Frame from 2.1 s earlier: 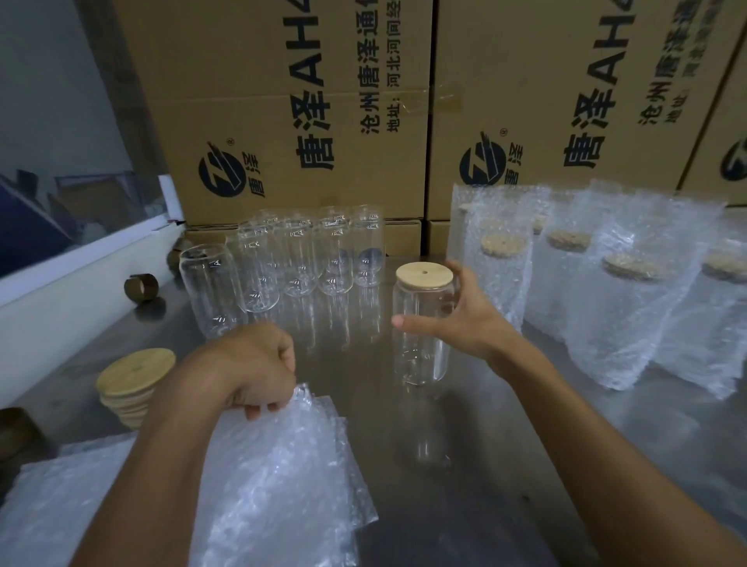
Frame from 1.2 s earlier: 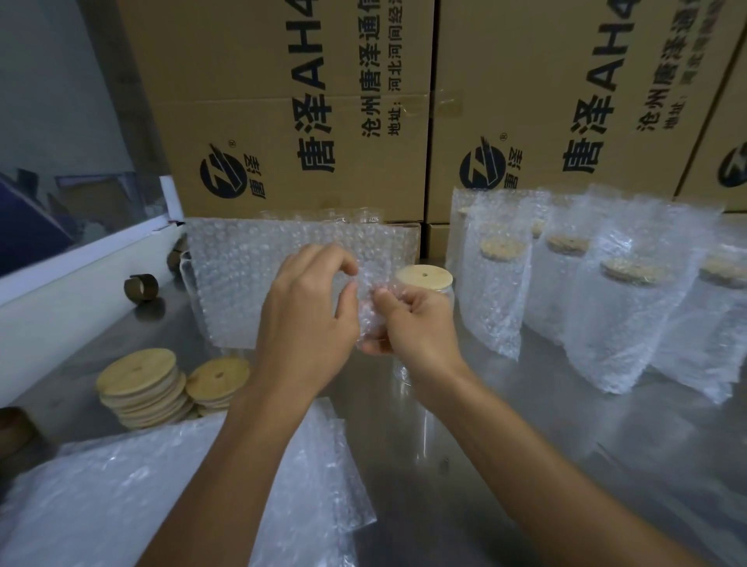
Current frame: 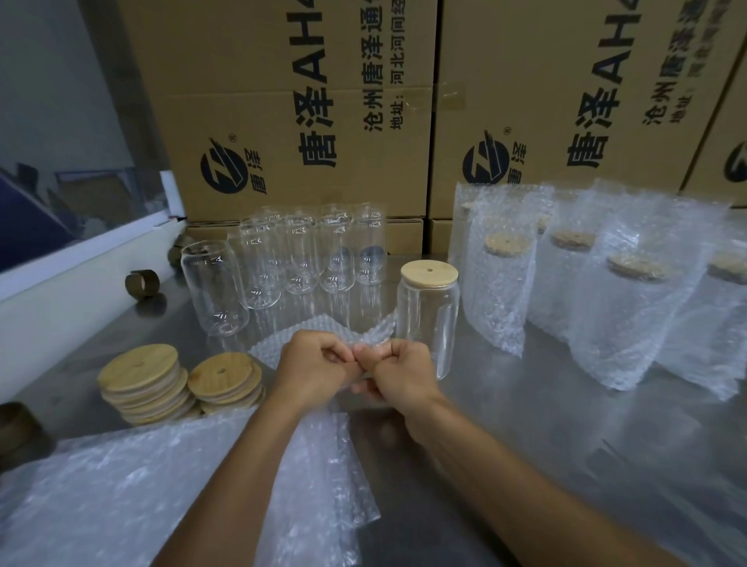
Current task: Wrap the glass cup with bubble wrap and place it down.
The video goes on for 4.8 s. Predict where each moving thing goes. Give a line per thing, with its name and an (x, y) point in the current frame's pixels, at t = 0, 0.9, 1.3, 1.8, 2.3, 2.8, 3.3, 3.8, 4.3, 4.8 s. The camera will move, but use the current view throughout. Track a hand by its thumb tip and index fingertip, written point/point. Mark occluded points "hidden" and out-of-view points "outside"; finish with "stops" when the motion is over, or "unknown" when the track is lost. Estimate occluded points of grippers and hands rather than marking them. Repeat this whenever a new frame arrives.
glass cup with wooden lid: (427, 320) (427, 320) (428, 321) (427, 298) (386, 303) (389, 302) (404, 298) (395, 301) stops
bubble wrap pouch: (324, 343) (324, 345) (325, 349) (323, 348) (329, 357) (327, 356) (333, 357) (343, 351) (348, 350) (350, 351)
left hand: (362, 369)/(352, 366) (329, 347)/(331, 351) (333, 347)/(337, 347) (340, 335)/(332, 344) (354, 343)/(331, 343) (350, 336)/(337, 338) (336, 328)/(335, 326) (318, 319)/(324, 322) (319, 318)/(322, 326) (339, 349)/(328, 343)
right hand: (352, 344)/(360, 363) (418, 252)/(449, 285) (397, 328)/(432, 281) (414, 291)/(417, 297) (400, 282)/(364, 315) (391, 282)/(369, 307) (401, 281)/(386, 297) (369, 304)/(385, 293) (358, 320)/(388, 276) (356, 317)/(401, 274)

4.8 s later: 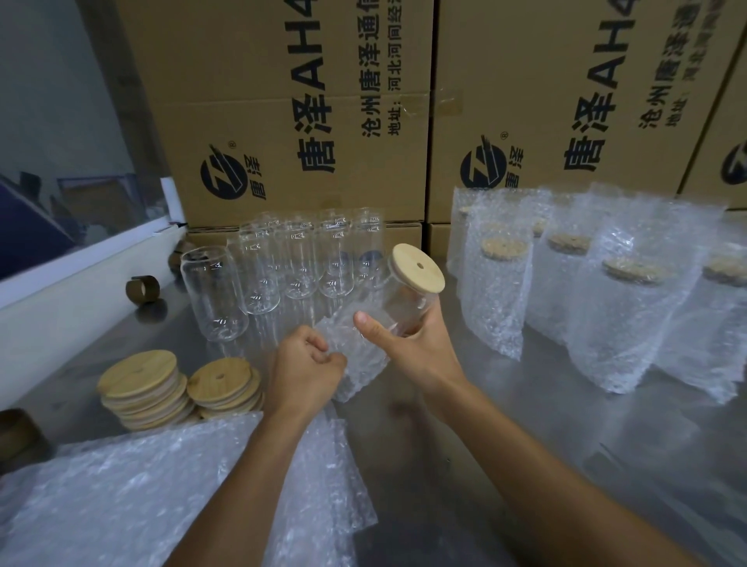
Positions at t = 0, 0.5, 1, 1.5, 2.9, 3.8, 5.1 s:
glass cup with wooden lid: (388, 310) (376, 332) (371, 327) (354, 311) (358, 338) (356, 343) (374, 347)
bubble wrap pouch: (348, 355) (350, 366) (353, 370) (359, 362) (359, 375) (357, 345) (376, 344)
left hand: (337, 354)/(327, 348) (329, 349)/(331, 346) (331, 352)/(333, 349) (326, 332)/(327, 327) (317, 348)/(326, 355) (305, 280)/(315, 285) (379, 312)/(367, 306)
right hand: (354, 322)/(398, 279) (346, 366)/(379, 301) (390, 359)/(384, 341) (396, 310)/(393, 300) (396, 339)/(384, 340) (407, 282)/(395, 275) (417, 254)/(422, 248)

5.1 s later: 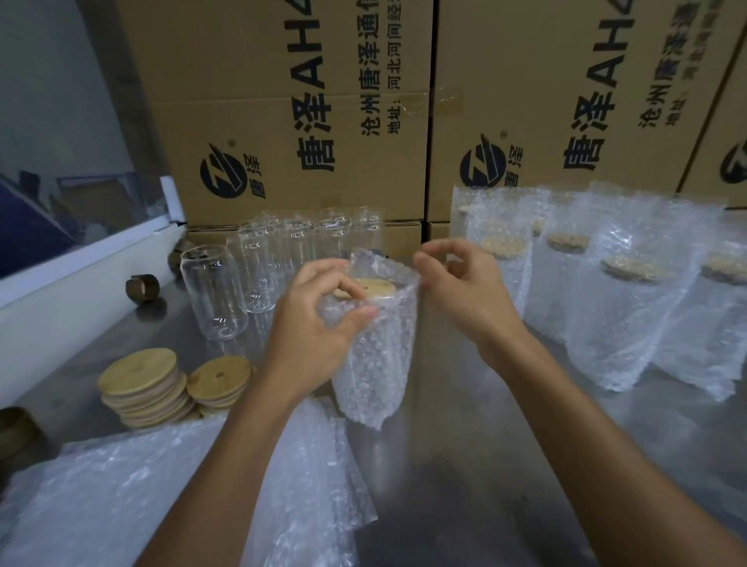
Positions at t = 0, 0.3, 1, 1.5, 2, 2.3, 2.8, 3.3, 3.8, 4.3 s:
glass cup with wooden lid: (373, 345) (376, 346) (380, 345) (372, 345) (335, 321) (376, 319) (401, 312) (502, 318) (538, 314) (534, 319)
bubble wrap pouch: (375, 341) (377, 344) (383, 338) (374, 336) (330, 314) (377, 311) (401, 312) (502, 318) (537, 314) (534, 314)
left hand: (378, 310)/(365, 304) (377, 320)/(364, 314) (394, 310)/(349, 247) (405, 351)/(358, 295) (343, 263)/(285, 254) (396, 283)/(343, 237) (421, 364)/(374, 274) (437, 353)/(405, 311) (402, 336)/(389, 326) (386, 334)/(379, 331)
right hand: (416, 252)/(421, 246) (406, 270)/(407, 291) (376, 372)/(371, 288) (367, 317)/(373, 284) (320, 385)/(344, 263) (354, 327)/(363, 266) (375, 284)/(389, 264) (467, 291)/(500, 240) (518, 277)/(552, 243) (497, 226)/(504, 216)

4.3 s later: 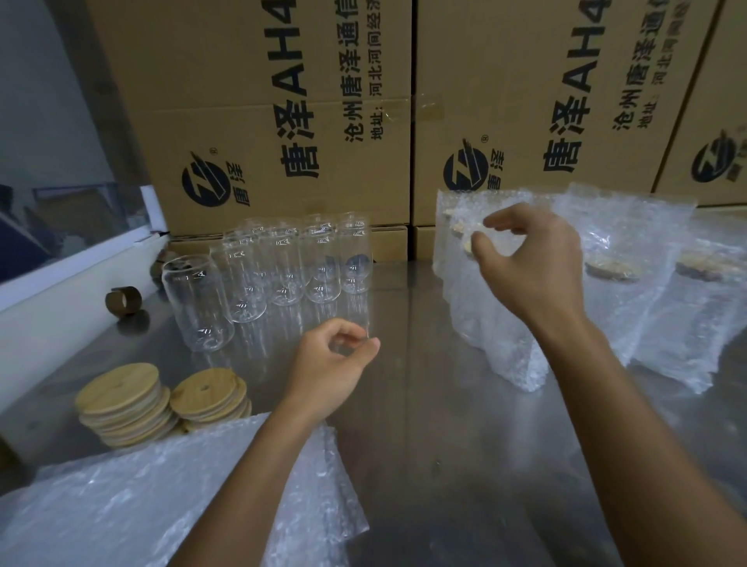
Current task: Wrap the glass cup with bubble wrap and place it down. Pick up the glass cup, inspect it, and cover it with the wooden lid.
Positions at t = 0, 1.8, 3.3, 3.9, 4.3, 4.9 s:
clear glass cup: (198, 302) (251, 289) (335, 333) (333, 320) (342, 326) (345, 317)
left hand: (373, 340)/(366, 337) (333, 356)/(325, 369) (352, 384)/(319, 315) (363, 369)/(322, 319) (367, 377)/(324, 311) (370, 370)/(325, 308)
right hand: (480, 230)/(486, 219) (260, 279)/(269, 281) (341, 271)/(360, 299) (328, 281)/(350, 270) (354, 264)/(377, 286) (387, 261)/(374, 277)

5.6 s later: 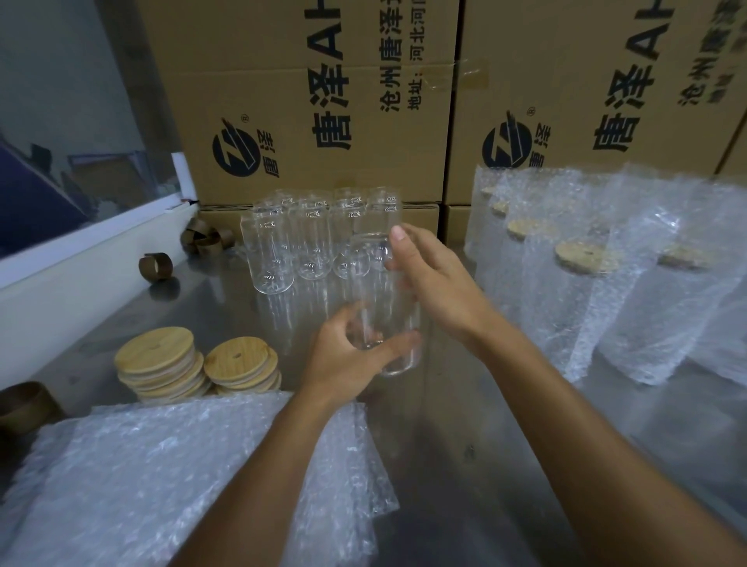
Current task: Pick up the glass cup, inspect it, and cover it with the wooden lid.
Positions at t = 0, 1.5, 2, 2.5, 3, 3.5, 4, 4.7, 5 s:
clear glass cup: (386, 304) (383, 280) (389, 286) (364, 290) (388, 287) (399, 275) (417, 273) (422, 274) (416, 267)
left hand: (416, 333)/(382, 294) (343, 279)/(374, 311) (351, 287)/(379, 331) (363, 292)/(363, 296) (375, 288)/(401, 285) (391, 310)/(390, 304) (405, 319)/(400, 315) (411, 322)/(403, 326) (383, 303)/(436, 338)
right hand: (391, 228)/(391, 222) (399, 225)/(394, 249) (417, 223)/(408, 237) (358, 293)/(377, 265) (378, 230)/(397, 201) (383, 226)/(418, 207) (413, 214)/(434, 221) (469, 208)/(437, 222) (441, 214)/(401, 247)

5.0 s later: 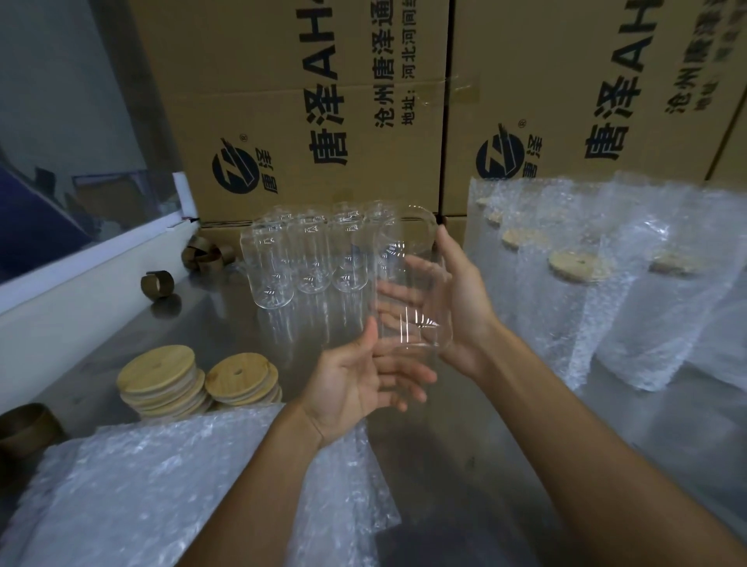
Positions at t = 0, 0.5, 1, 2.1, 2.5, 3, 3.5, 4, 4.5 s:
clear glass cup: (411, 281) (417, 285) (397, 304) (382, 323) (382, 323) (382, 323) (381, 322) (378, 332) (376, 320)
round wooden lid: (237, 374) (237, 374) (237, 374) (241, 369) (314, 300) (391, 252) (450, 252) (430, 272) (395, 282)
left hand: (380, 316)/(433, 350) (376, 320)/(405, 336) (363, 294)/(355, 302) (276, 371)/(283, 337) (345, 311)/(328, 267) (402, 305)/(349, 217) (407, 332)/(348, 268) (406, 339)/(360, 291) (407, 343)/(362, 276)
right hand: (434, 228)/(397, 261) (432, 227)/(395, 265) (388, 257)/(397, 269) (377, 282)/(402, 249) (362, 267)/(372, 255) (405, 241)/(390, 219) (423, 247)/(418, 271) (411, 260)/(411, 266) (382, 277)/(378, 257)

